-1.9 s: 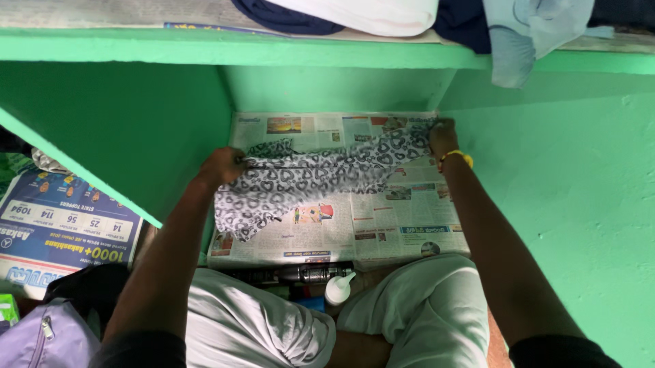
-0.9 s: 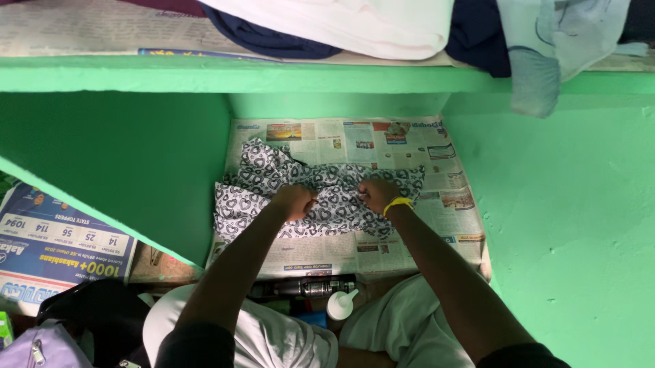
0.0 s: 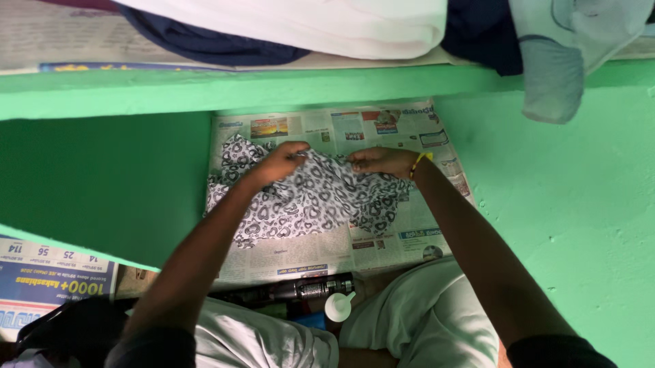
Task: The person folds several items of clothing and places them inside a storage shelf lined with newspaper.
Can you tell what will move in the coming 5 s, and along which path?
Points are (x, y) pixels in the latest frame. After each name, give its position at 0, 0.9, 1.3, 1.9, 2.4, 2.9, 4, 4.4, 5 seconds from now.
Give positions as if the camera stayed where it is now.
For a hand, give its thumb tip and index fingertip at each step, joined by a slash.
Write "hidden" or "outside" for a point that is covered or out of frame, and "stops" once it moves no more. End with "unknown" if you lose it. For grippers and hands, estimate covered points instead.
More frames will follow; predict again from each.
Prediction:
black and white heart-print scarf: (307, 194) (303, 196) (294, 193) (301, 195) (317, 177) (321, 167) (318, 185) (312, 180) (313, 194)
left hand: (308, 158)/(310, 148) (318, 117)/(326, 129) (302, 140)/(308, 154) (313, 133)/(312, 139) (223, 137)/(218, 136) (207, 91)/(199, 87) (318, 138)/(325, 136) (294, 132)/(296, 134) (335, 154)/(334, 147)
right hand: (354, 168)/(348, 163) (320, 134)/(308, 131) (323, 127)/(325, 140) (321, 137)/(322, 123) (425, 106)/(426, 103) (452, 111)/(460, 103) (341, 128)/(342, 129) (376, 150)/(377, 149) (335, 147)/(336, 144)

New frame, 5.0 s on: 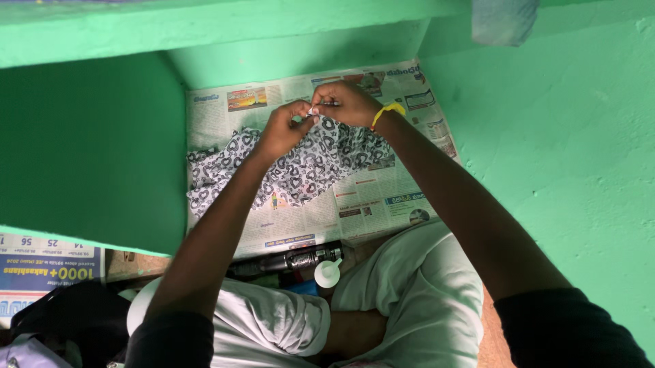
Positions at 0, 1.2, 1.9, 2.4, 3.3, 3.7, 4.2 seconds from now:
black and white heart-print scarf: (297, 164) (301, 162) (289, 159) (297, 144) (296, 164) (311, 160) (302, 168)
left hand: (317, 121)/(315, 113) (277, 133)/(286, 127) (272, 115)/(280, 108) (244, 126)/(241, 117) (279, 126)/(282, 126) (251, 168)/(253, 171) (300, 151)/(300, 146)
right hand: (316, 113)/(317, 110) (323, 92)/(319, 91) (318, 106)/(316, 108) (390, 38)/(391, 33) (286, 122)/(294, 128) (318, 128)/(326, 127) (305, 128)/(298, 121)

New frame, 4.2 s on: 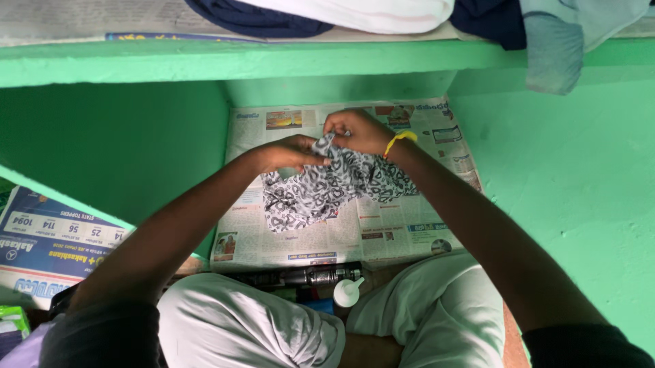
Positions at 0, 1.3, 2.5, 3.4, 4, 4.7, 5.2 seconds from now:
black and white heart-print scarf: (327, 182) (337, 180) (329, 178) (322, 148) (318, 150) (314, 136) (317, 144)
left hand: (328, 165)/(326, 161) (292, 186)/(294, 186) (323, 149)/(331, 144) (223, 66)/(233, 78) (155, 18)/(186, 10) (135, 7)/outside (166, 13)/(174, 5)
right hand: (334, 144)/(328, 138) (360, 163)/(359, 144) (339, 141)/(340, 137) (400, 139)/(408, 139) (481, 128)/(492, 130) (460, 137)/(474, 130) (469, 116)/(467, 109)

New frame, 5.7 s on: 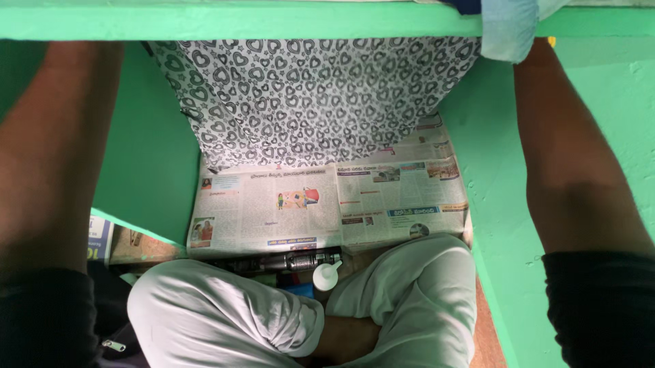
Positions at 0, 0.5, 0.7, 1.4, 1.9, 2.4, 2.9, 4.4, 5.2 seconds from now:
black and white heart-print scarf: (312, 100) (335, 117) (340, 123) (331, 137) (324, 109) (324, 132) (326, 131) (332, 134) (320, 165)
left hand: (165, 32)/(162, 20) (199, 85)/(204, 77) (196, 102)/(200, 98) (244, 99)/(247, 102) (167, 51)/(170, 51) (305, 166)/(301, 166) (304, 149)/(302, 145) (306, 146)/(306, 150) (252, 131)/(252, 128)
right hand: (443, 147)/(439, 142) (437, 149)/(430, 144) (456, 88)/(451, 76) (400, 83)/(401, 90) (492, 40)/(479, 48) (313, 178)/(314, 171) (308, 147)/(313, 151) (309, 154)/(308, 142) (387, 182)/(385, 165)

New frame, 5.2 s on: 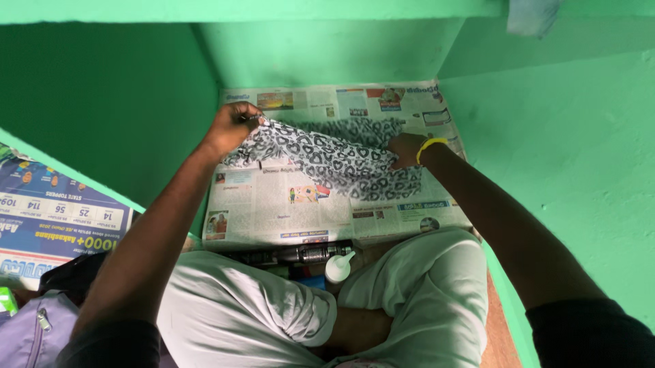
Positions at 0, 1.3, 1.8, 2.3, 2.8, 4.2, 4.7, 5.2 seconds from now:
black and white heart-print scarf: (327, 155) (317, 137) (323, 134) (325, 164) (329, 115) (333, 148) (331, 144) (330, 141)
left hand: (263, 121)/(262, 118) (237, 96)/(236, 94) (241, 96)/(244, 95) (264, 94)/(261, 87) (275, 134)/(278, 125) (272, 111)/(265, 108) (280, 113)/(265, 99) (314, 147)/(299, 126)
right hand: (394, 172)/(391, 156) (397, 85)/(397, 78) (408, 87)/(400, 80) (394, 91)/(394, 91) (400, 100)/(393, 100) (388, 111)/(391, 110) (380, 109)/(383, 101) (340, 145)/(351, 120)

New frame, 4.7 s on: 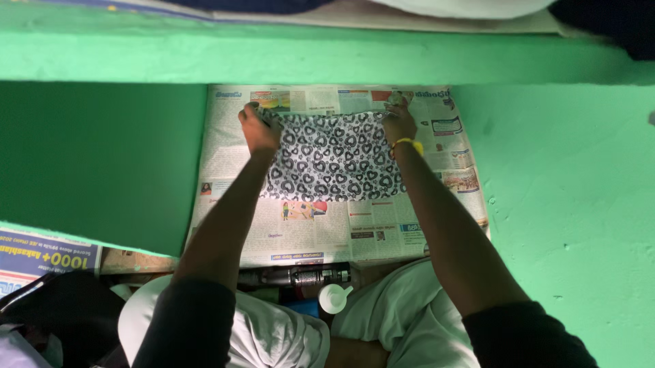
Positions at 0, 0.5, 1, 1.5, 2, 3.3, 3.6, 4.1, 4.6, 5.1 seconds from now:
black and white heart-print scarf: (331, 156) (330, 156) (330, 156) (331, 162) (331, 182) (330, 164) (332, 162) (330, 183) (328, 198) (332, 193)
left hand: (273, 120)/(256, 104) (311, 162)/(295, 136) (302, 178)/(288, 146) (286, 207)/(290, 200) (285, 206)/(282, 205) (319, 192)/(314, 158) (302, 190)/(305, 174) (295, 207)/(300, 200) (276, 199)/(248, 185) (279, 188)/(268, 191)
right hand: (386, 117)/(389, 108) (340, 159)/(354, 131) (388, 164)/(398, 143) (395, 196)/(393, 188) (401, 186)/(400, 185) (350, 176)/(356, 146) (361, 194)/(359, 173) (368, 203)/(368, 197) (386, 187)/(406, 170) (387, 180)/(402, 170)

